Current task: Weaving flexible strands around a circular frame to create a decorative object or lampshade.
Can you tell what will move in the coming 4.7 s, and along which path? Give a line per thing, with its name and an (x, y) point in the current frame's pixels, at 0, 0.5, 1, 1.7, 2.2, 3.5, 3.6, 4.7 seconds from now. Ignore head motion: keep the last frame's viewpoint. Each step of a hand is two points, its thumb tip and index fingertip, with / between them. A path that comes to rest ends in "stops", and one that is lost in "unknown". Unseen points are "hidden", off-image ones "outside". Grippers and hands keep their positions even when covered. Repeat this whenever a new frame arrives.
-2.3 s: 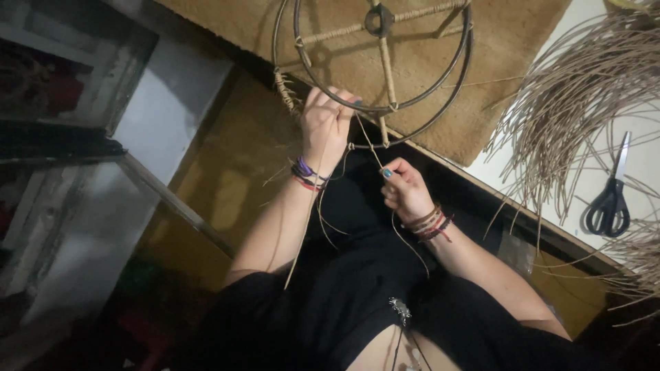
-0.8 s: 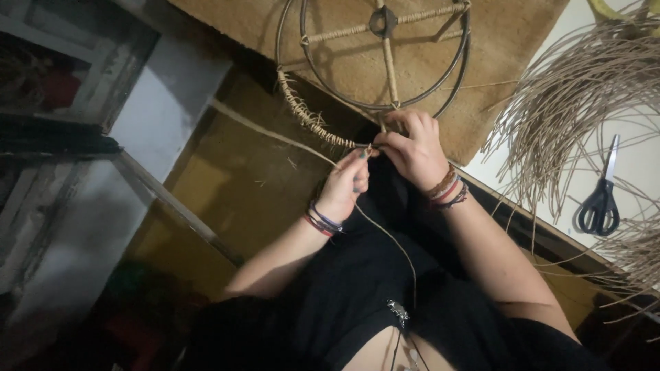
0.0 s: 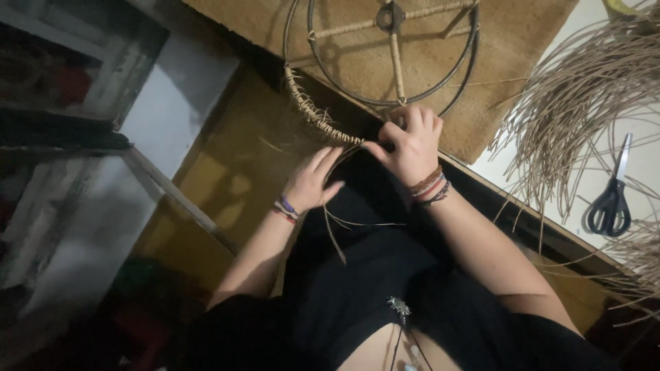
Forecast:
thin tan weaving strand: hidden hidden hidden (563, 212) (450, 174) (432, 182) (430, 181) (390, 213)
left hand: (342, 183)/(341, 149) (309, 204)/(304, 169) (361, 180)/(377, 154) (548, 170)/(567, 174) (403, 79)/(414, 93) (389, 102)/(402, 114) (381, 103)/(394, 116) (390, 162)/(379, 154)
right hand: (363, 144)/(387, 141) (402, 175)/(406, 153) (584, 186)/(589, 176) (609, 241)/(575, 239) (614, 249)/(588, 257) (459, 224)/(451, 221) (457, 220)/(449, 216) (384, 143)/(385, 137)

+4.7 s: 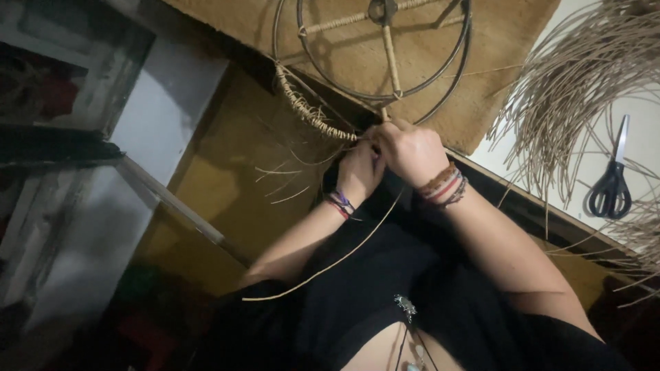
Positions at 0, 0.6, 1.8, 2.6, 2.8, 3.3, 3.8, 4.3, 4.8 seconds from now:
thin tan weaving strand: (390, 208) (396, 155) (384, 150) (379, 144) (375, 153) (347, 155) (336, 210) (323, 188) (323, 188)
left hand: (387, 157)/(376, 149) (384, 150)/(390, 151) (375, 128)/(382, 135) (365, 118)/(377, 130) (396, 184)/(402, 189) (342, 172)/(345, 169) (378, 144)/(371, 138) (368, 157)/(354, 135) (352, 167)/(351, 128)
right hand: (380, 138)/(381, 133) (391, 173)/(396, 169) (397, 157)/(392, 156) (392, 164)/(389, 168) (385, 179)/(386, 188) (405, 147)/(396, 135) (385, 140)/(381, 135) stops

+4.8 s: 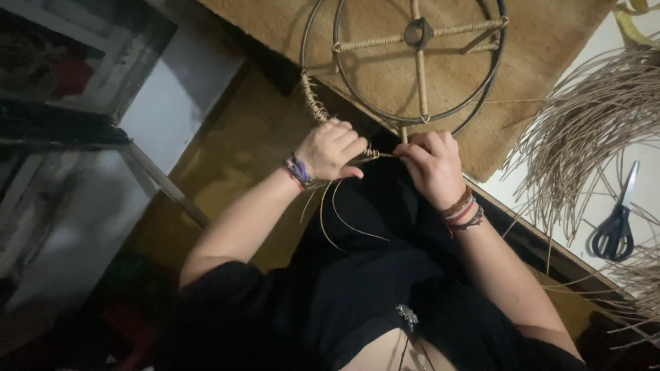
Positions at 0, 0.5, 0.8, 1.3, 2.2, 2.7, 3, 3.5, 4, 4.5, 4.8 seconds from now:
left hand: (364, 180)/(366, 141) (373, 161)/(363, 131) (372, 157)/(364, 143) (380, 149)/(382, 132) (331, 194)/(311, 181) (439, 194)/(447, 191) (535, 132)/(551, 130) (524, 146)/(543, 132) (573, 219)/(589, 219) (602, 203)/(613, 210) (594, 204)/(606, 210)
right hand: (401, 155)/(397, 152) (402, 156)/(399, 153) (402, 154)/(401, 151) (403, 154)/(401, 150) (370, 156)/(375, 146) (449, 184)/(442, 174) (529, 223)/(528, 212) (571, 209)/(572, 198) outside outside outside

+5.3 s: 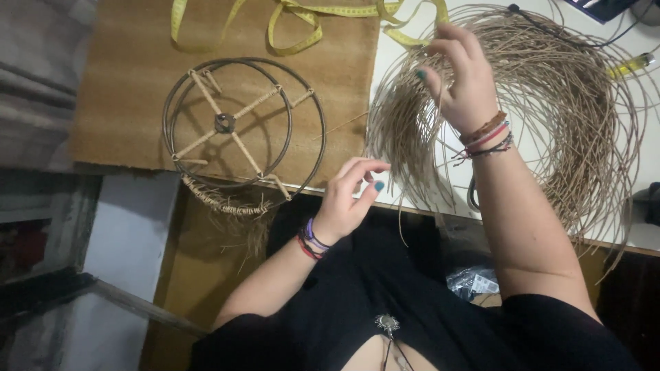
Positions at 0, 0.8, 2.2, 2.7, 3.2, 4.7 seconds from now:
thin tan weaving strand: (439, 98) (391, 225) (354, 220) (339, 216) (318, 256) (284, 218)
left hand: (375, 183)/(387, 168) (323, 174)/(331, 187) (282, 172)/(298, 171) (265, 168)/(274, 167) (254, 237)/(281, 245) (271, 202)/(263, 192)
right hand: (421, 68)/(428, 50) (461, 181)/(447, 175) (392, 237)/(378, 241) (392, 247)/(393, 250) (372, 236)/(360, 233) (291, 227)/(288, 224)

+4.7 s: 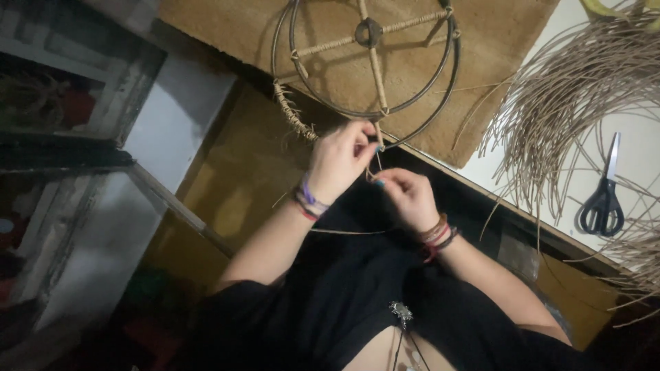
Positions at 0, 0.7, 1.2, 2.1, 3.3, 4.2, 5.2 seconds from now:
thin tan weaving strand: (377, 168) (365, 165) (361, 152) (358, 170) hidden (384, 177) (384, 177)
left hand: (375, 146)/(372, 131) (370, 184)/(378, 162) (340, 118)/(347, 120) (360, 183)/(361, 195) (325, 203)/(331, 160) (462, 210)/(471, 211) (530, 188)/(543, 192)
right hand: (378, 179)/(374, 176) (374, 173)/(366, 177) (379, 175)/(378, 175) (357, 200)/(362, 214) (379, 165)/(373, 150) (592, 103)/(580, 93) (644, 84)/(636, 88)

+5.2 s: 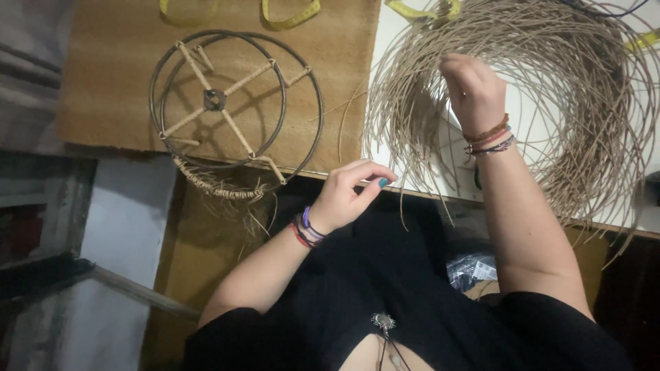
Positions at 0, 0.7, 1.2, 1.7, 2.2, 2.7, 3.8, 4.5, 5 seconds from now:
thin tan weaving strand: (441, 68) (432, 114) (340, 208) (344, 233) (339, 213) (327, 208) (305, 235) (271, 189) (279, 190)
left hand: (382, 180)/(393, 180) (349, 132)/(354, 135) (291, 201)/(305, 218) (247, 207)/(264, 205) (310, 181)/(326, 163) (224, 166)/(244, 161) (288, 215)/(291, 194) (296, 210)/(280, 188) (284, 199)/(284, 193)
right hand: (443, 66)/(441, 70) (438, 114)/(431, 108) (399, 129)/(387, 120) (468, 143)/(445, 151) (352, 221)/(344, 235) (382, 210)/(371, 214) (346, 219)/(338, 217) (278, 187)/(279, 188) (280, 196)/(271, 163)

